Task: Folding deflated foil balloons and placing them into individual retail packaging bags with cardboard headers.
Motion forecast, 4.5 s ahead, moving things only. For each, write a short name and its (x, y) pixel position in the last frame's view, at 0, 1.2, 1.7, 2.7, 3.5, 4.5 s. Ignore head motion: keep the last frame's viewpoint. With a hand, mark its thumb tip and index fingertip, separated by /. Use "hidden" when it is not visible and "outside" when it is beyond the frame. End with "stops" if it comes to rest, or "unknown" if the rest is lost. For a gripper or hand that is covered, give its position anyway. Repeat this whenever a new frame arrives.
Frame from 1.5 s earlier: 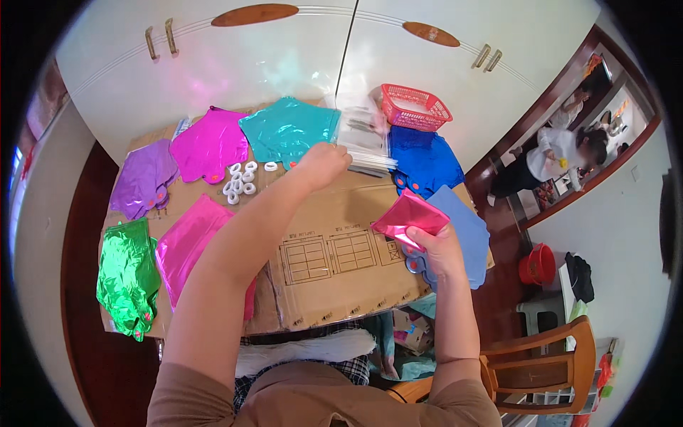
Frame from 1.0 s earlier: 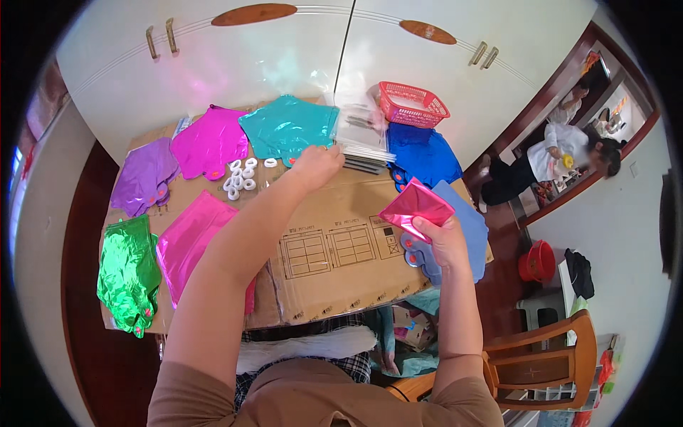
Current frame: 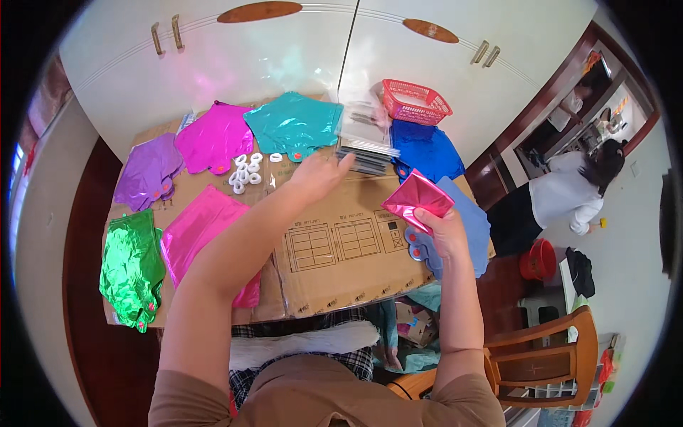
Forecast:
folded pink foil balloon: (418, 200) (333, 302) (326, 297) (318, 303) (316, 298) (332, 300)
left hand: (330, 176)/(338, 165) (336, 325)/(342, 315) (332, 315)/(335, 312) (333, 315)/(335, 307) (327, 311)/(337, 314) (325, 321)/(333, 315)
right hand: (417, 210)/(418, 201) (342, 311)/(349, 300) (346, 295)/(332, 269) (327, 328)/(305, 288) unknown

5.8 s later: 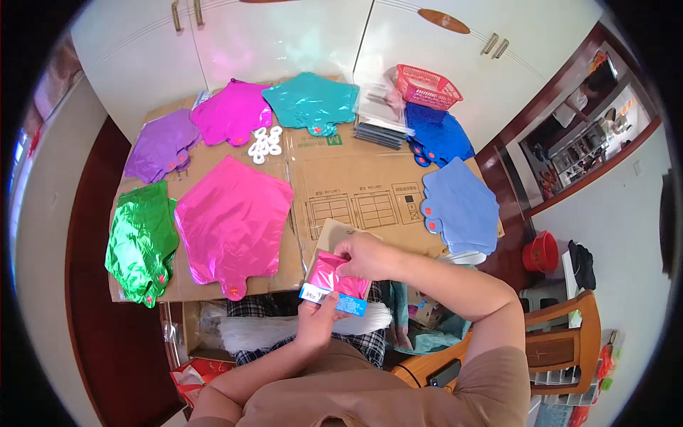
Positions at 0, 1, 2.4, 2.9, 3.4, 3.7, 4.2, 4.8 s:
folded pink foil balloon: (338, 275) (343, 277) (323, 309) (382, 289) (389, 288) (388, 290) (385, 287) (384, 282)
cardboard header card with blue barcode strip: (339, 265) (344, 265) (325, 293) (381, 273) (381, 278) (378, 280) (375, 278) (378, 273)
clear plastic packaging bag: hidden (373, 97) (359, 206) (359, 206) (362, 200) (366, 203) (365, 205) (370, 209)
left hand: (335, 295)/(341, 290) (334, 293)/(340, 294) (319, 328)/(325, 323) (344, 321)/(344, 313) (347, 225)/(347, 215) (351, 232)/(354, 218) (345, 235)/(343, 230) (345, 244)/(345, 237)
right hand: (338, 275)/(340, 264) (373, 114)/(376, 114) (329, 327)/(329, 314) (385, 300)/(387, 288) (400, 293)/(396, 285) (402, 295)/(394, 285) (400, 291)/(391, 282) (395, 290)/(393, 283)

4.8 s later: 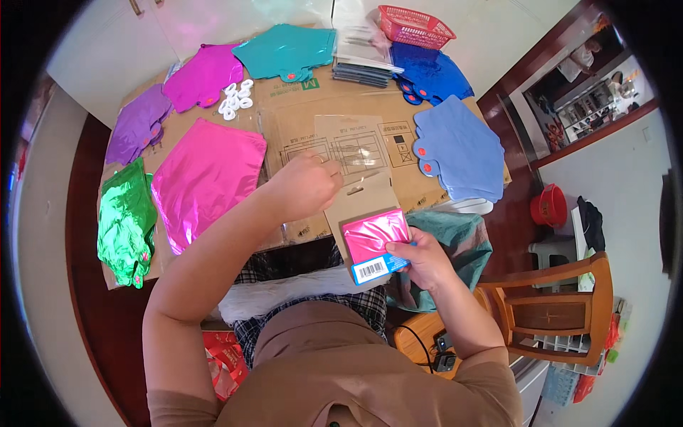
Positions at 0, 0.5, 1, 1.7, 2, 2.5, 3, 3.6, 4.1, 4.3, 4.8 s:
folded pink foil balloon: (376, 235) (363, 228) (357, 229) (355, 232) (352, 235) (352, 249) (342, 244) (335, 236) (330, 226) (328, 225) (320, 203)
cardboard header card with blue barcode strip: (368, 224) (360, 216) (354, 219) (348, 222) (345, 224) (344, 240) (334, 234) (332, 224) (323, 218) (321, 217) (313, 196)
clear plastic packaging bag: (351, 153) (344, 156) (335, 171) (331, 181) (328, 183) (323, 195) (316, 196) (318, 188) (310, 183) (306, 183) (298, 165)
left hand: (328, 194)/(327, 186) (328, 200)/(331, 190) (331, 216)/(329, 208) (337, 229)/(343, 216) (331, 236)/(339, 221) (335, 249)/(338, 239) (310, 243)/(309, 237) (298, 251)/(316, 221) (311, 266)/(324, 248) (310, 264)/(324, 245) (290, 192)/(301, 167)
right hand: (388, 244)/(387, 235) (372, 237)/(371, 229) (365, 237)/(370, 224) (357, 241)/(361, 228) (353, 245)/(356, 233) (352, 261)/(354, 248) (346, 254)/(351, 242) (341, 248)/(361, 226) (349, 253)/(390, 222) (352, 268)/(354, 241) (347, 236)/(337, 216)

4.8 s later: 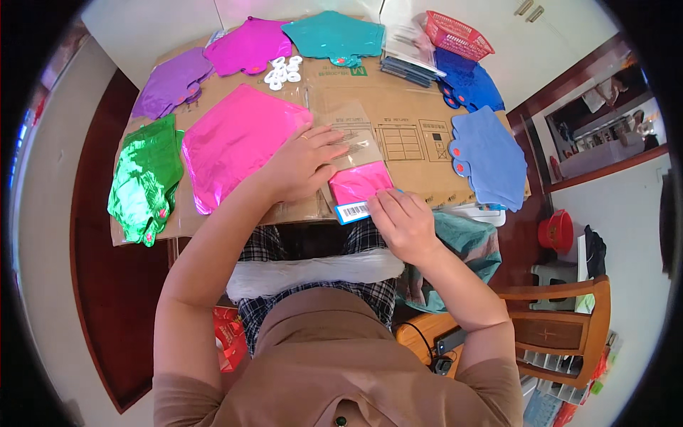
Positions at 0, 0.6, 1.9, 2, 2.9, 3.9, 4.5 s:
folded pink foil balloon: (360, 183) (358, 171) (359, 199) (357, 208) (349, 196) (365, 201) (351, 207)
cardboard header card with blue barcode strip: (354, 174) (349, 165) (349, 191) (346, 199) (324, 191) (335, 200) (330, 195)
clear plastic packaging bag: (345, 142) (331, 136) (328, 166) (323, 172) (304, 175) (316, 184) (311, 181)
left hand: (329, 168)/(343, 146) (346, 177)/(346, 163) (307, 196)/(291, 172) (318, 198)/(315, 176) (347, 218)/(343, 204) (357, 207)/(363, 199) (353, 210)/(367, 190)
right hand: (381, 219)/(375, 197) (374, 208)/(366, 188) (391, 232)/(382, 212) (389, 238)/(380, 221) (364, 239)/(357, 220) (370, 239)/(367, 230) (366, 235)/(361, 225)

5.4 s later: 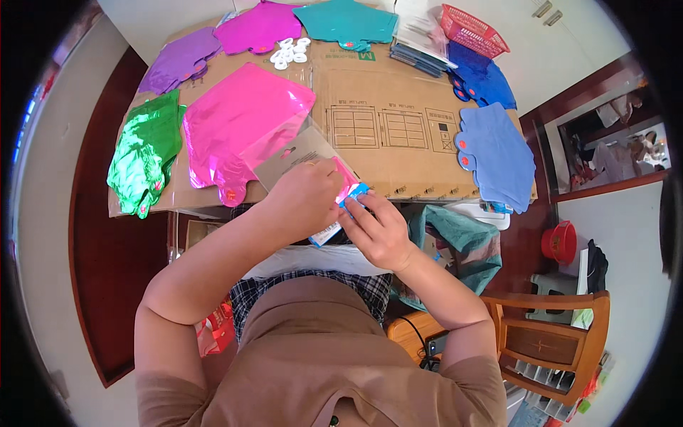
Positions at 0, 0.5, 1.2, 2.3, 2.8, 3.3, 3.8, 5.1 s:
folded pink foil balloon: (341, 179) (339, 174) (350, 182) (320, 169) (332, 167) (337, 180) (325, 175) (341, 188)
cardboard header card with blue barcode strip: (312, 177) (310, 174) (311, 177) (304, 166) (328, 160) (332, 173) (320, 167) (339, 178)
clear plastic packaging bag: (293, 162) (293, 161) (292, 161) (291, 152) (323, 147) (328, 160) (317, 159) (339, 178)
left hand: (332, 204)/(330, 191) (337, 196)/(336, 188) (341, 184)/(338, 184) (303, 206)/(302, 203) (286, 200)/(279, 174) (315, 214)/(321, 204) (309, 206)/(312, 205) (319, 222)/(318, 214)
right hand: (351, 228)/(346, 213) (352, 224)/(347, 213) (352, 224)/(348, 215) (342, 217)/(336, 198) (354, 215)/(347, 192) (355, 231)/(348, 209) (347, 220)/(339, 199) (368, 220)/(362, 215)

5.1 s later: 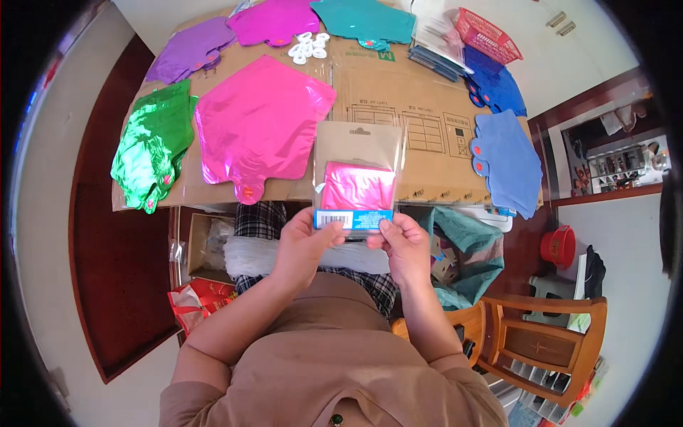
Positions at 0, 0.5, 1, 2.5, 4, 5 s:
folded pink foil balloon: (359, 188) (362, 191) (364, 197) (370, 187) (390, 157) (390, 155)
cardboard header card with blue barcode strip: (357, 177) (360, 181) (356, 186) (364, 175) (388, 151) (385, 147)
clear plastic packaging bag: (357, 177) (360, 184) (356, 188) (364, 178) (388, 158) (385, 152)
left hand: (336, 221)/(335, 213) (346, 225)/(348, 227) (340, 128)/(341, 128) (345, 120)/(349, 126) (364, 221)/(378, 191) (378, 197)/(388, 181)
right hand: (384, 221)/(378, 215) (384, 224)/(379, 220) (395, 222)/(391, 218) (400, 215)/(394, 214) (425, 220)/(441, 196) (455, 120)/(454, 122)

